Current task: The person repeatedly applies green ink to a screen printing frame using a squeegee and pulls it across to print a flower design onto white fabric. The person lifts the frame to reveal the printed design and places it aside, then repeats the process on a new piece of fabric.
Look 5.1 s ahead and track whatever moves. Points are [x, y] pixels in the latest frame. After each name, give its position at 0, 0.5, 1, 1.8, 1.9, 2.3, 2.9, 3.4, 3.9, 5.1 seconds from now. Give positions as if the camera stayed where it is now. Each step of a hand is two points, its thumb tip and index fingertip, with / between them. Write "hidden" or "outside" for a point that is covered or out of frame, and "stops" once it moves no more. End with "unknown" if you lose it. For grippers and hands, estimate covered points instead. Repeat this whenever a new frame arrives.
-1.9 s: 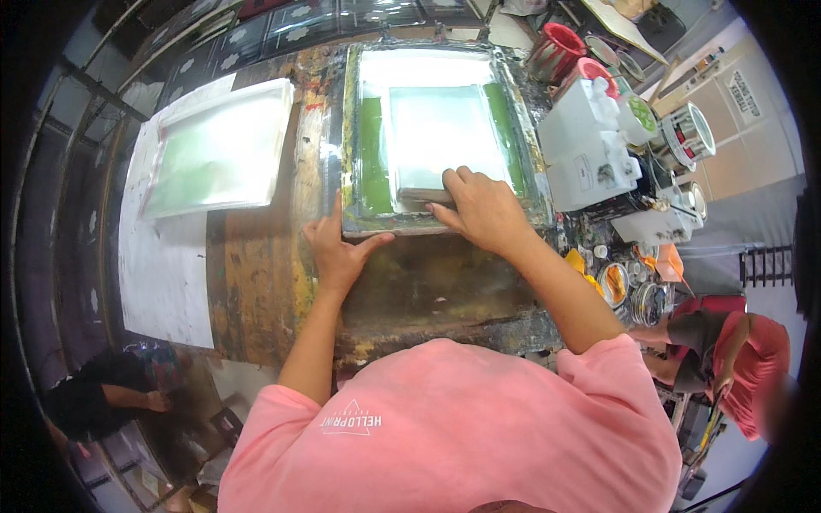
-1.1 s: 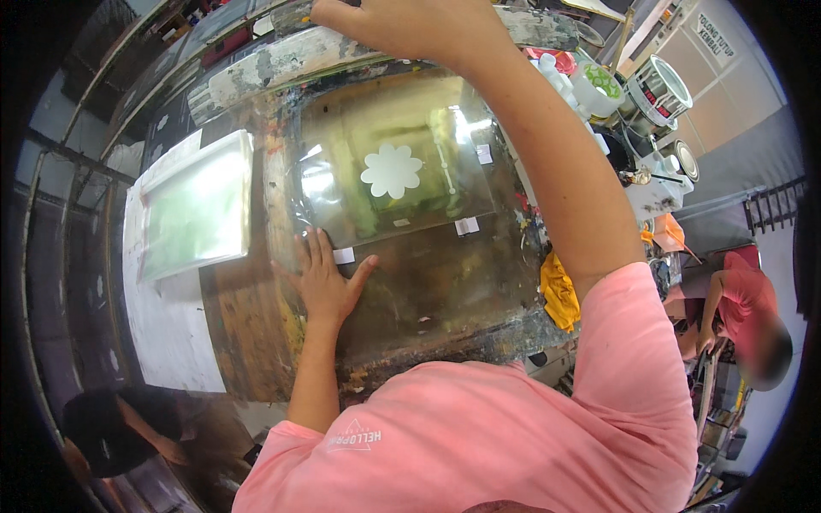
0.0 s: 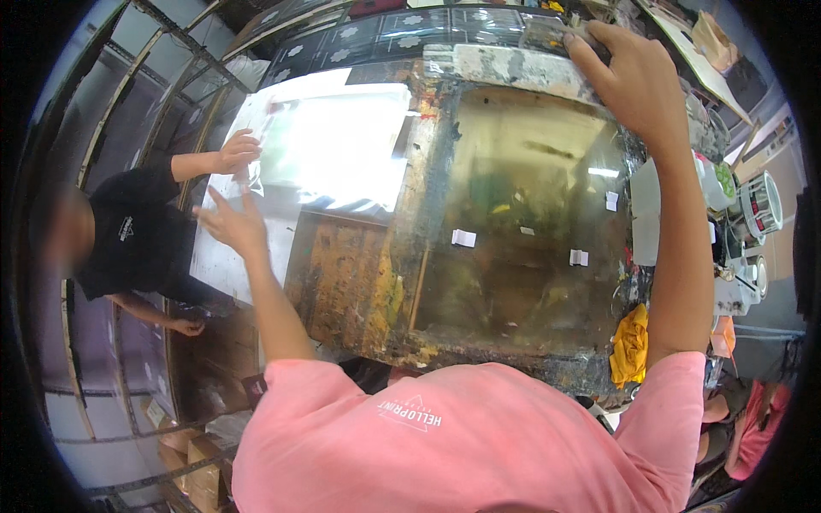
screen printing frame: [539, 64] [531, 75] [533, 69] [570, 78] [568, 77] [544, 104] [543, 173] [537, 174] [537, 169] [572, 83]
squeegee: [558, 35] [574, 51] [571, 40] [559, 57] [558, 59] [551, 68] [526, 230] [530, 152] [528, 119] [548, 34]
clear plastic sheet: [314, 173] [221, 255] [221, 255] hidden hidden hidden hidden hidden hidden hidden
clear plastic sheet: hidden [320, 144] [392, 171] [531, 179] [531, 179] [529, 186] hidden hidden hidden [550, 179]
left hand: [248, 187]/[216, 183] [357, 178]/[345, 159] [465, 191]/[454, 176] [573, 288]/[573, 220] [575, 288]/[577, 222] [510, 184]/[475, 153] [479, 261]/[445, 210] [474, 269]/[444, 215] [477, 265]/[439, 205] [487, 250]/[448, 203]
right hand: [572, 40]/[590, 35] [572, 56]/[593, 53] [569, 46]/[593, 48] [568, 23]/[590, 39] [572, 23]/[594, 41] [551, 80]/[577, 62] [524, 241]/[534, 228] [528, 165]/[536, 152] [524, 125]/[532, 116] [570, 36]/[590, 50]

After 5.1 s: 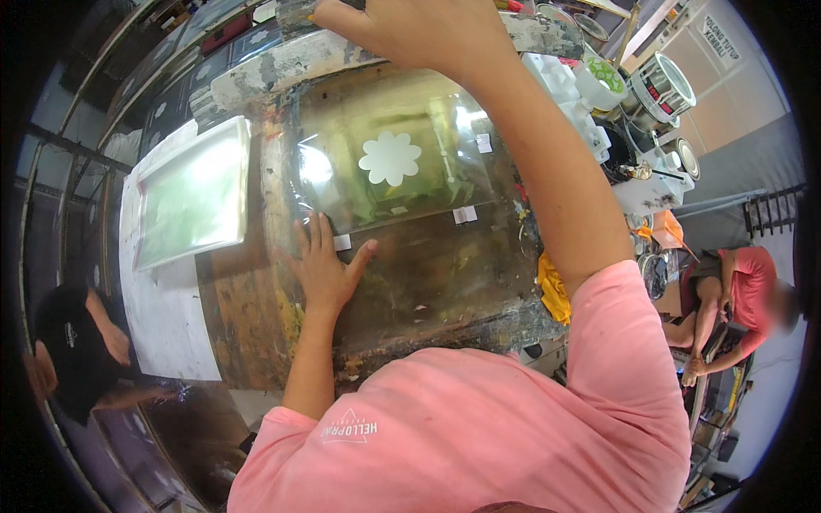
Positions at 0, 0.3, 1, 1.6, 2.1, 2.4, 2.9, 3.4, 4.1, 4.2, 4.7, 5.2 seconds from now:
screen printing frame: [359, 49] [358, 45] [323, 55] [322, 72] [328, 52] [345, 50] [354, 46] [335, 69] [395, 146] stops
squeegee: [314, 13] [315, 6] [341, 7] [347, 22] [349, 0] [328, 13] hidden hidden [400, 217] [401, 223] [372, 107] [384, 143]
clear plastic sheet: [389, 154] [392, 146] [177, 243] [163, 467] [163, 467] [163, 467] hidden hidden hidden hidden hidden hidden
clear plastic sheet: hidden hidden hidden [181, 205] [216, 188] [370, 148] [374, 161] [380, 160] hidden hidden hidden hidden
left hand: [371, 244]/[318, 213] [326, 175]/[289, 152] [154, 282]/[129, 281] [225, 227]/[215, 211] [271, 195]/[270, 187] [442, 234]/[411, 180] [482, 251]/[451, 185] [479, 244]/[455, 190] [367, 254]/[316, 219] [369, 259]/[318, 224] [368, 264]/[314, 223] [367, 260]/[306, 220]
right hand: [332, 3]/[375, 3] outside [346, 9]/outside [351, 20]/[386, 8] [341, 2]/outside [335, 6]/[382, 6] outside/[373, 1] [337, 7]/[383, 4] [403, 229]/[410, 209] [403, 236]/[410, 217] [369, 118]/[381, 103] [381, 154]/[392, 138]

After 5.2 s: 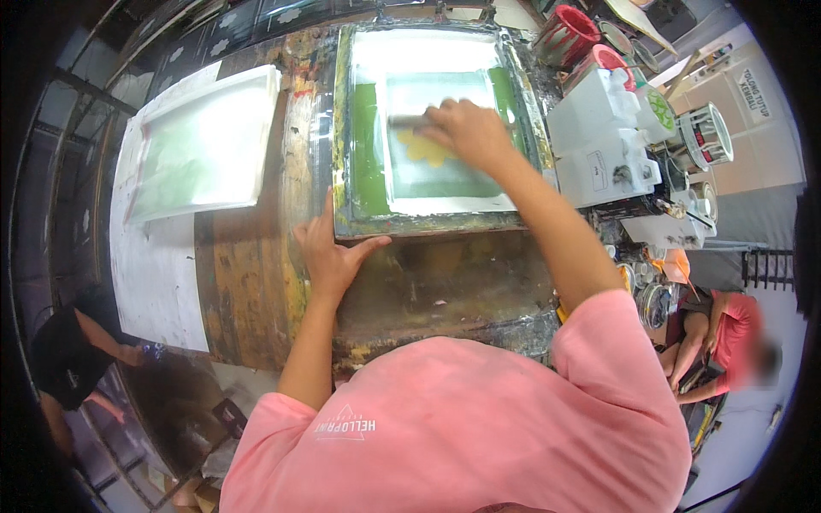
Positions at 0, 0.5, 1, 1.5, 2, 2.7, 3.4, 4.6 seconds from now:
screen printing frame: [439, 128] [449, 104] [451, 16] [411, 10] [413, 15] [407, 11] [454, 19] [414, 38]
squeegee: [426, 122] [449, 96] [448, 35] outside outside outside hidden hidden
clear plastic sheet: hidden [447, 179] [437, 138] [337, 137] [181, 197] [136, 390] [136, 390] hidden
clear plastic sheet: hidden hidden hidden hidden hidden [190, 155] [426, 138] [417, 144]
left hand: [388, 243]/[328, 189] [362, 163]/[292, 124] [402, 219]/[349, 176] [241, 181]/[210, 149] [135, 234]/[105, 242] [220, 156]/[223, 145] [521, 241]/[495, 167] [532, 237]/[501, 173]
right hand: [421, 133]/[435, 119] [444, 107]/[474, 89] outside outside outside outside outside outside

